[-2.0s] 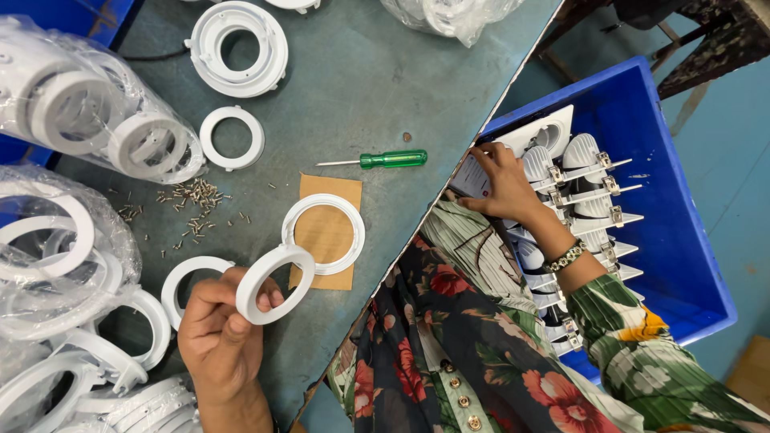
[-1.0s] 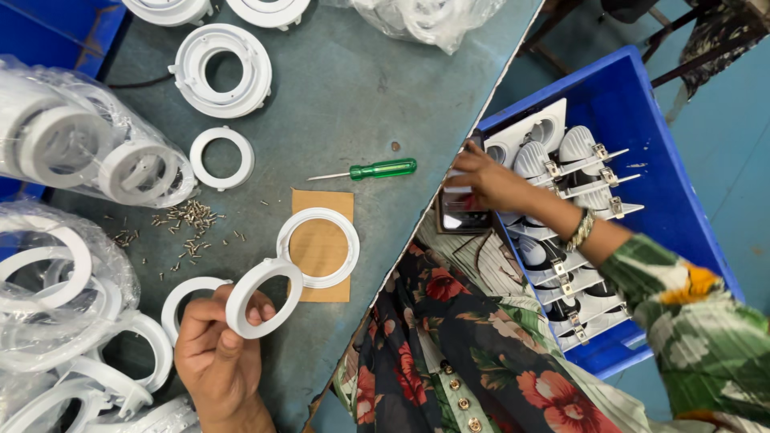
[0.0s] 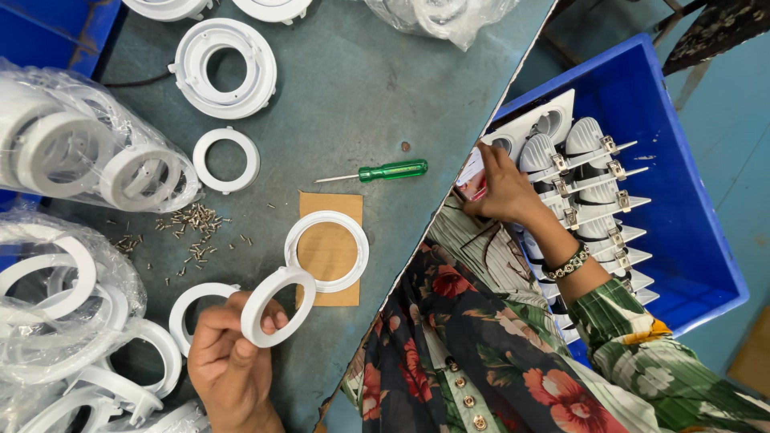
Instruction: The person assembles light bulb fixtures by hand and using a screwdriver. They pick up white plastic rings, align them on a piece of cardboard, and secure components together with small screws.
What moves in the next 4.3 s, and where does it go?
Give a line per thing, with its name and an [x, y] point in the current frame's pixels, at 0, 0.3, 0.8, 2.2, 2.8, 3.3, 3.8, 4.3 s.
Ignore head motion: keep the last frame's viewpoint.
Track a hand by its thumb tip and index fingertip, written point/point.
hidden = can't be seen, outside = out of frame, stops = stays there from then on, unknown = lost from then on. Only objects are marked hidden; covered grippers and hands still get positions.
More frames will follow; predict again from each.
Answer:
small white plastic inner ring: [278, 307] [277, 307] [276, 307] [307, 281] [309, 294] [365, 310] [339, 313] [336, 286]
large white plastic outer ring: [326, 250] [326, 250] [326, 250] [326, 250] [326, 250] [326, 250] [326, 250] [335, 268]
left hand: [248, 346]/[250, 324] [247, 345]/[253, 326] [243, 344]/[249, 324] [274, 315]/[285, 295] [301, 336]/[293, 325] [339, 362]/[342, 359] [340, 361]/[345, 349] [328, 333]/[344, 322]
right hand: [468, 210]/[482, 142] [453, 195]/[488, 145] [453, 193]/[479, 144] [419, 186]/[416, 162] [499, 151]/[505, 156] [377, 353]/[348, 263] [381, 339]/[357, 245] [364, 304]/[335, 226]

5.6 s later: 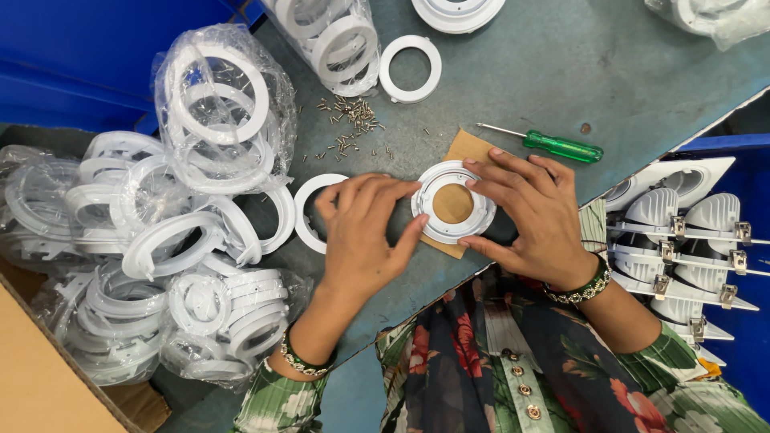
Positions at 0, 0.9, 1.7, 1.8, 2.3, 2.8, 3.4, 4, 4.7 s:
green-handled screwdriver: [541, 141] [541, 141] [541, 141] [541, 141] [541, 141] [549, 119] [542, 174] [538, 187] [527, 209]
small metal screw: hidden hidden hidden hidden hidden [447, 163] [467, 174] [465, 185] [464, 200]
left hand: [426, 219]/[414, 184] [456, 235]/[446, 204] [371, 162]/[365, 144] [379, 163]/[378, 147] [394, 149]/[388, 140] [440, 168]/[440, 155] [460, 183]/[463, 167] [457, 192]/[460, 178] [455, 208]/[461, 195]
right hand: [460, 241]/[472, 182] [458, 240]/[480, 166] [510, 211]/[532, 183] [515, 207]/[534, 187] [538, 189]/[557, 166] [562, 133]/[574, 111] [562, 183]/[576, 165] [562, 193]/[576, 178] [536, 211]/[546, 201]

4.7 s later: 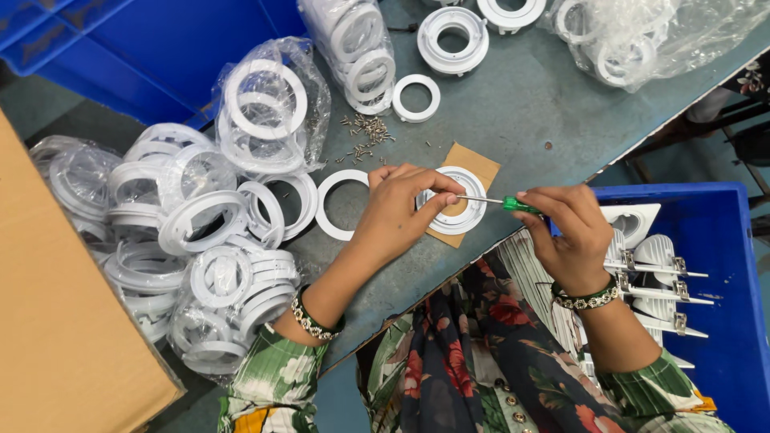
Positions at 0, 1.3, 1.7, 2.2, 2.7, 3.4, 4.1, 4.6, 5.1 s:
green-handled screwdriver: [510, 203] [535, 231] [533, 231] [534, 232] [533, 232] [519, 240] [514, 241] stops
small metal screw: [460, 196] [486, 211] [485, 211] [486, 212] [486, 214] [476, 224] [473, 226] [473, 226] hidden
left hand: [453, 202]/[457, 194] [479, 228]/[477, 208] [476, 228]/[476, 208] [475, 231]/[477, 207] [475, 231]/[477, 207] [461, 238]/[464, 217] [456, 240]/[458, 219] stops
right hand: [517, 209]/[525, 197] [537, 243]/[544, 227] [536, 241]/[543, 225] [537, 243]/[544, 227] [536, 243]/[543, 227] [519, 249]/[532, 230] [514, 246]/[527, 237] [509, 244]/[521, 237] [519, 243]/[518, 236]

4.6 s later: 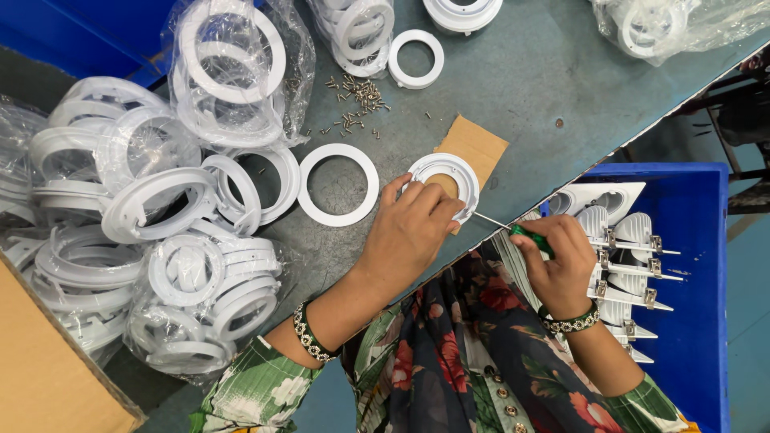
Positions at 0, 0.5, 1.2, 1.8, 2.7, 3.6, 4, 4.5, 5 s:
green-handled screwdriver: [517, 231] [514, 230] [528, 240] [526, 235] [521, 231] [513, 220] [492, 218] [514, 240] [500, 238]
left hand: [457, 228]/[460, 205] [456, 224]/[463, 201] [467, 231]/[472, 208] [466, 232]/[470, 210] [464, 226]/[468, 204] [456, 210]/[460, 188] [462, 210]/[466, 191] [468, 229]/[472, 208] [465, 228]/[471, 205]
right hand: [511, 233]/[524, 225] [522, 231]/[519, 223] [522, 247]/[537, 237] [519, 239]/[536, 228] [510, 240]/[525, 225] [505, 227]/[515, 217] [501, 211]/[491, 229] [508, 246]/[521, 233] [511, 223]/[496, 257]

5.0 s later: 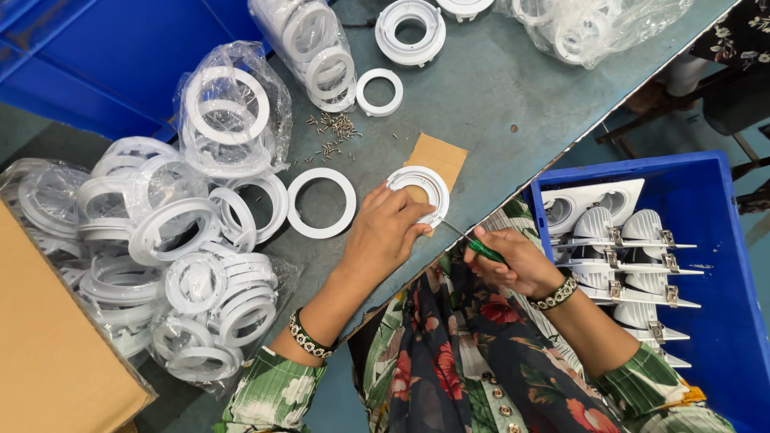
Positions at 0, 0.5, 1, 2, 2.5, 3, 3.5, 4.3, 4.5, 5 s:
small white plastic inner ring: [415, 198] [422, 179] stops
large white plastic outer ring: [416, 198] [422, 179] stops
green-handled screwdriver: [474, 243] [510, 248] [519, 242] [490, 250] [502, 252] [509, 234] [517, 219] [515, 222] stops
small metal screw: hidden hidden hidden hidden [368, 151] [415, 176] [472, 206] [467, 209] [468, 212] [467, 200]
left hand: [429, 230]/[431, 209] [396, 192]/[412, 178] [388, 186]/[393, 166] [343, 141]/[343, 138] [365, 159]/[360, 152] [398, 143]/[390, 140] [462, 208]/[472, 198] [458, 210]/[463, 186] [459, 213]/[466, 182] [436, 209]/[431, 180]
right hand: [482, 228]/[472, 261] [517, 236]/[499, 255] [527, 228]/[506, 242] [496, 241]/[481, 251] [507, 242]/[491, 252] [513, 238]/[498, 226] [518, 226]/[530, 212] [517, 229]/[526, 223] [519, 226]/[526, 221] [511, 230]/[522, 219]

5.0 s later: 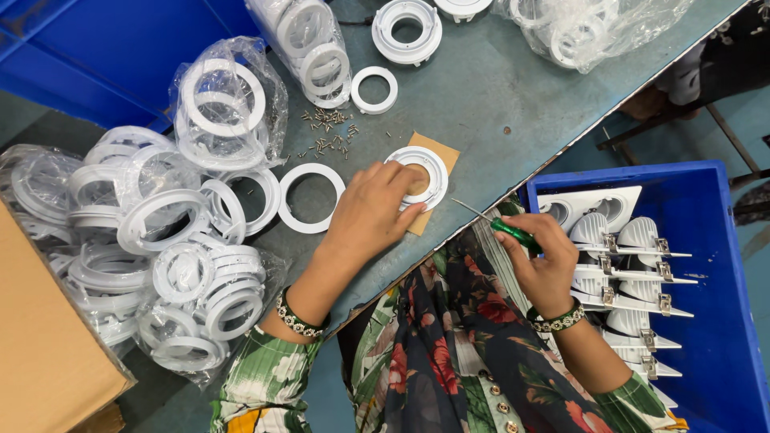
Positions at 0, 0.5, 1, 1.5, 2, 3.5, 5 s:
small white plastic inner ring: [415, 179] [417, 178] [417, 178] [412, 187] [406, 189] [401, 195] [405, 197]
large white plastic outer ring: [415, 179] [417, 178] [417, 178] [412, 187] [406, 189] [401, 195] [405, 197]
green-handled screwdriver: [497, 224] [486, 223] [485, 222] [486, 225] [487, 228] [488, 244] [480, 249]
small metal screw: [455, 200] [447, 198] [446, 198] [446, 208] [450, 218] hidden hidden
left hand: [423, 208]/[419, 179] [434, 211]/[430, 191] [433, 210]/[431, 190] [430, 221]/[428, 199] [424, 224]/[420, 200] [421, 224]/[414, 213] [420, 226]/[418, 217]
right hand: [498, 231]/[509, 220] [487, 230]/[496, 218] [484, 229]/[493, 217] [490, 230]/[494, 217] [481, 234]/[499, 223] [493, 228]/[486, 258] [486, 249]/[481, 253]

